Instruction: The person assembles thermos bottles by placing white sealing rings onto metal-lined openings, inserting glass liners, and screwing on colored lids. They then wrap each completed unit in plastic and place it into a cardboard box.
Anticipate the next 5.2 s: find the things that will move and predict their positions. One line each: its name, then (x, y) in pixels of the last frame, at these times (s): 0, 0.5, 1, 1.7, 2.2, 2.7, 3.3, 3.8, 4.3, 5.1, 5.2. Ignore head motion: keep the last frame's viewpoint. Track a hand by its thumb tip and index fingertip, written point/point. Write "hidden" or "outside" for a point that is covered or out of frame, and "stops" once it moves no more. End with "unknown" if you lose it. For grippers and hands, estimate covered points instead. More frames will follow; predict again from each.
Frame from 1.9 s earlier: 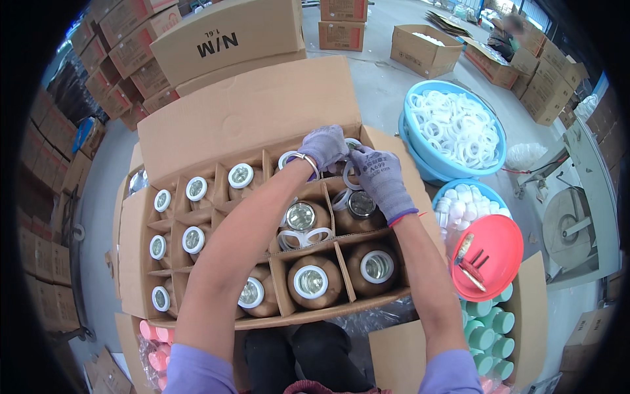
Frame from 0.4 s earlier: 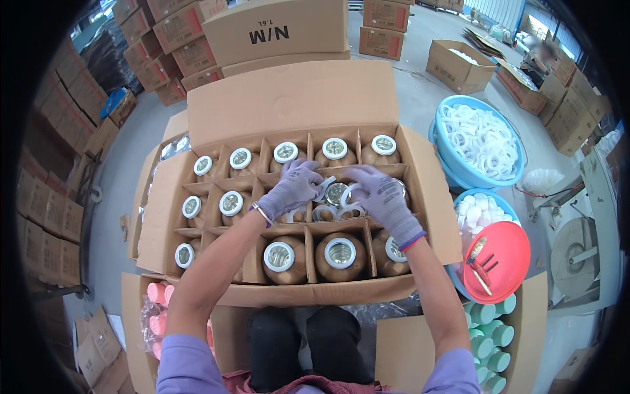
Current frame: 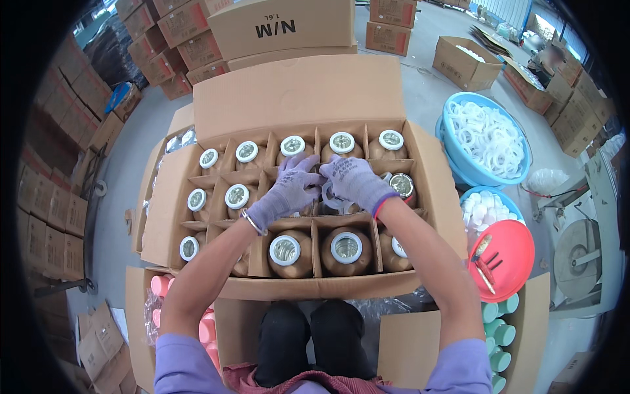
bunch of white sealing rings: (336, 197) (401, 187) (361, 244) (488, 131) hidden hidden hidden hidden hidden hidden hidden
white sealing ring: hidden hidden hidden (304, 208) (298, 192) (297, 193) hidden hidden hidden hidden hidden
white sealing ring: (358, 207) (358, 207) (358, 207) (358, 207) (360, 205) (344, 162) (348, 188) stops
white sealing ring: (383, 181) (383, 181) (383, 181) (383, 181) (383, 181) (383, 181) (383, 181) (383, 181) (388, 169) (399, 179) (399, 181)
left hand: (315, 192)/(323, 178) (325, 207)/(322, 189) (348, 234)/(346, 224) (298, 206)/(303, 188) (293, 189)/(289, 185) (285, 197)/(282, 184) (311, 202)/(309, 182) (320, 206)/(316, 176) (322, 207)/(316, 176) (324, 201)/(314, 169) (325, 204)/(308, 172)
right hand: (333, 182)/(329, 172) (398, 194)/(402, 183) (352, 239)/(354, 229) (491, 131)/(498, 123) (366, 206)/(371, 191) (358, 169)/(361, 164) (372, 197)/(361, 187) (405, 181)/(398, 165) (395, 171)/(398, 169) (385, 211)/(398, 175) (370, 206)/(382, 170)

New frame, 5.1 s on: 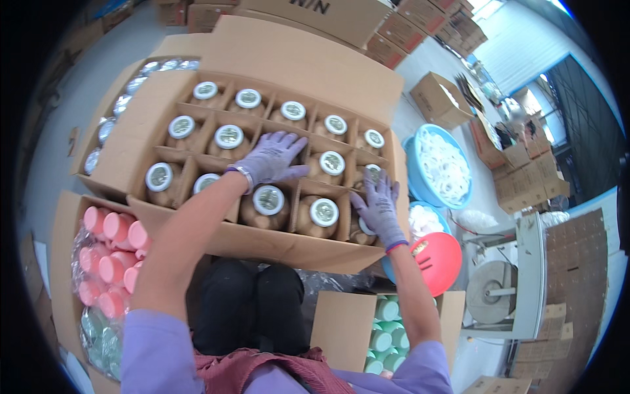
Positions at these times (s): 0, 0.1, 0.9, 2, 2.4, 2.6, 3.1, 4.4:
pink thermos body: hidden hidden (84, 301) (108, 283) (252, 297) (244, 353) (251, 353) (260, 356)
pink cup lid: hidden hidden (80, 299) (89, 337) (201, 345) (181, 197) (205, 188) (205, 188)
pink thermos base with black center: hidden hidden hidden (119, 241) (303, 239) (237, 317) (252, 320) (270, 327)
left hand: (303, 169)/(301, 139) (305, 171)/(298, 139) (175, 323)/(170, 310) (113, 345)/(67, 325) (177, 333)/(202, 327) (193, 219)/(159, 172) (242, 310)/(254, 286) (214, 299)/(239, 289)
right hand: (349, 195)/(367, 170) (340, 187)/(358, 160) (339, 189)/(351, 167) (194, 271)/(194, 232) (346, 260)/(315, 234) (265, 335)/(260, 316) (252, 345)/(251, 343) (299, 347)/(290, 306)

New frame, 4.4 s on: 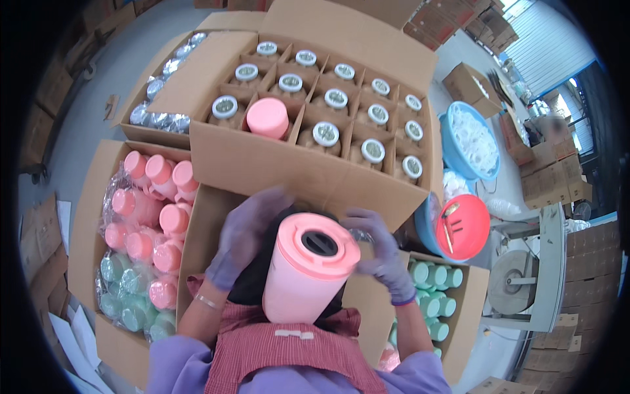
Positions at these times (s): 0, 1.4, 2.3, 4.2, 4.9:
pink thermos base with black center: (318, 244) (286, 166) (264, 178) (270, 116) (257, 198)
silvery glass liner: (322, 139) (322, 139) (323, 139) (358, 157) (303, 256)
left hand: (268, 207)/(292, 204) (280, 159)/(279, 152) (250, 176)/(250, 167) (306, 147)/(313, 123) (244, 208)/(246, 187)
right hand: (342, 273)/(340, 225) (286, 192)/(296, 152) (323, 157)/(310, 139) (362, 192)/(372, 154) (298, 257)/(292, 232)

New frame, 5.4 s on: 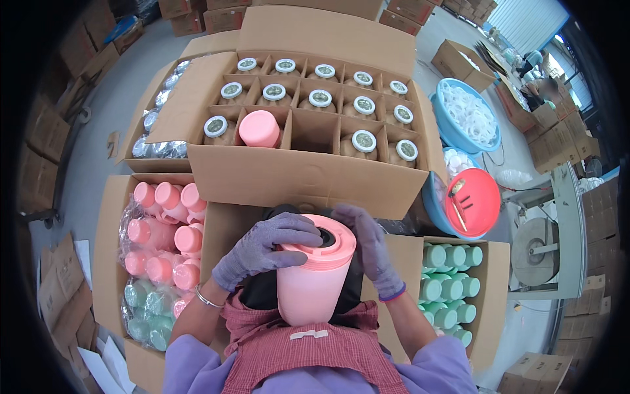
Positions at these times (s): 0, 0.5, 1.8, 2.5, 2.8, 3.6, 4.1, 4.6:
pink thermos body: (312, 281) (310, 285) (349, 306) (362, 279) (357, 288) (325, 307) (316, 295) (323, 296)
pink thermos base with black center: (317, 239) (310, 257) (400, 299) (414, 275) (405, 270) (354, 301) (347, 275) (331, 277)
left hand: (303, 265)/(316, 241) (328, 293)/(323, 259) (326, 305)/(333, 288) (325, 269)/(340, 255) (312, 261)/(324, 264) (312, 321)/(325, 267) (314, 312)/(317, 265) (313, 322)/(296, 271)
right hand: (359, 216)/(340, 210) (312, 234)/(292, 225) (397, 260)/(373, 267) (407, 250)/(394, 238) (417, 289)/(390, 228) (354, 333)/(332, 289) (351, 315)/(329, 270) (329, 303)/(311, 272)

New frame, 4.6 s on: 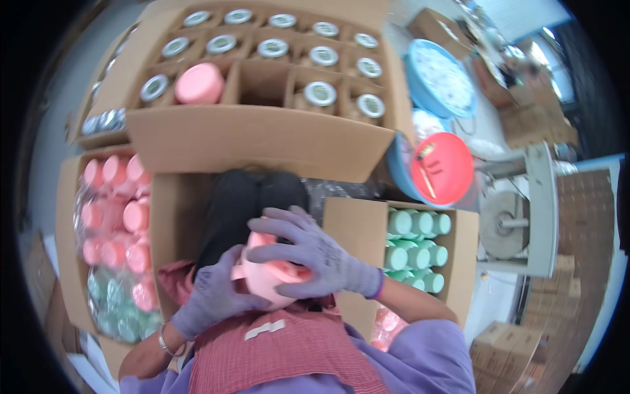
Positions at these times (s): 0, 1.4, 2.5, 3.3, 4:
pink thermos body: (273, 276) (250, 264) (181, 206) (146, 198) (251, 230)
pink cup lid: (199, 85) (199, 85) (199, 85) (194, 81) (243, 132)
pink thermos base with black center: (279, 254) (265, 239) (120, 219) (178, 273) (248, 315)
white stopper: hidden hidden (248, 200) (183, 144) hidden
left hand: (266, 303)/(243, 245) (238, 271)/(232, 241) (151, 240)/(156, 242) (130, 241)/(141, 226) (200, 239)/(203, 214)
right hand: (280, 284)/(255, 250) (357, 49)/(350, 55) (252, 208)/(255, 181) (183, 92)/(193, 53) (238, 114)/(228, 125)

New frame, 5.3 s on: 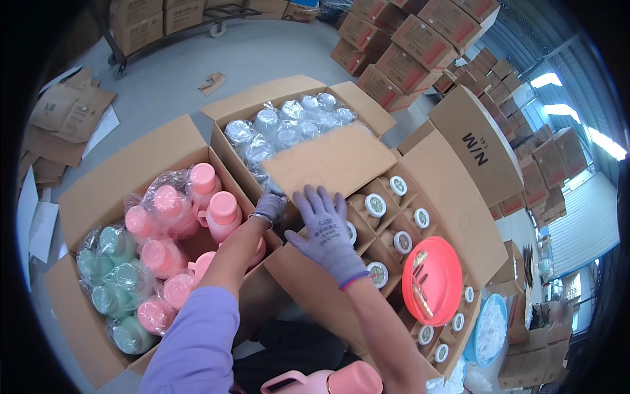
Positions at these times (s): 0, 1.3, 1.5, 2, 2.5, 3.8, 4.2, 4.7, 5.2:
pink thermos body: (305, 385) (305, 385) (305, 385) (305, 385) (305, 385) outside (67, 341) (79, 356) (79, 356)
pink cup lid: (355, 380) (355, 380) (355, 380) (355, 380) (355, 380) outside (55, 294) (63, 306) (63, 306)
clear plastic bag: hidden (165, 223) (187, 216) (382, 286) (430, 325) outside (66, 336) (79, 354) (79, 354)
cardboard box of gray thermoses: (290, 138) (216, 196) (213, 203) stops
gray cup lid: hidden (186, 263) (186, 263) (186, 263) (186, 263) (186, 263) (186, 263) (182, 261) (382, 296)
left hand: (280, 206)/(273, 190) (180, 255)/(172, 253) (166, 201)/(174, 207) (315, 319)/(347, 244) (377, 332)/(389, 287) (160, 334)/(162, 307) (87, 308)/(83, 303) (193, 265)/(190, 231) (196, 263)/(192, 240)
right hand: (285, 232)/(292, 202) (288, 222)/(299, 198) (269, 265)/(279, 231) (449, 257)/(426, 249) (398, 330)/(409, 318) outside outside/(242, 385) outside/(245, 383) (353, 312)/(371, 299)

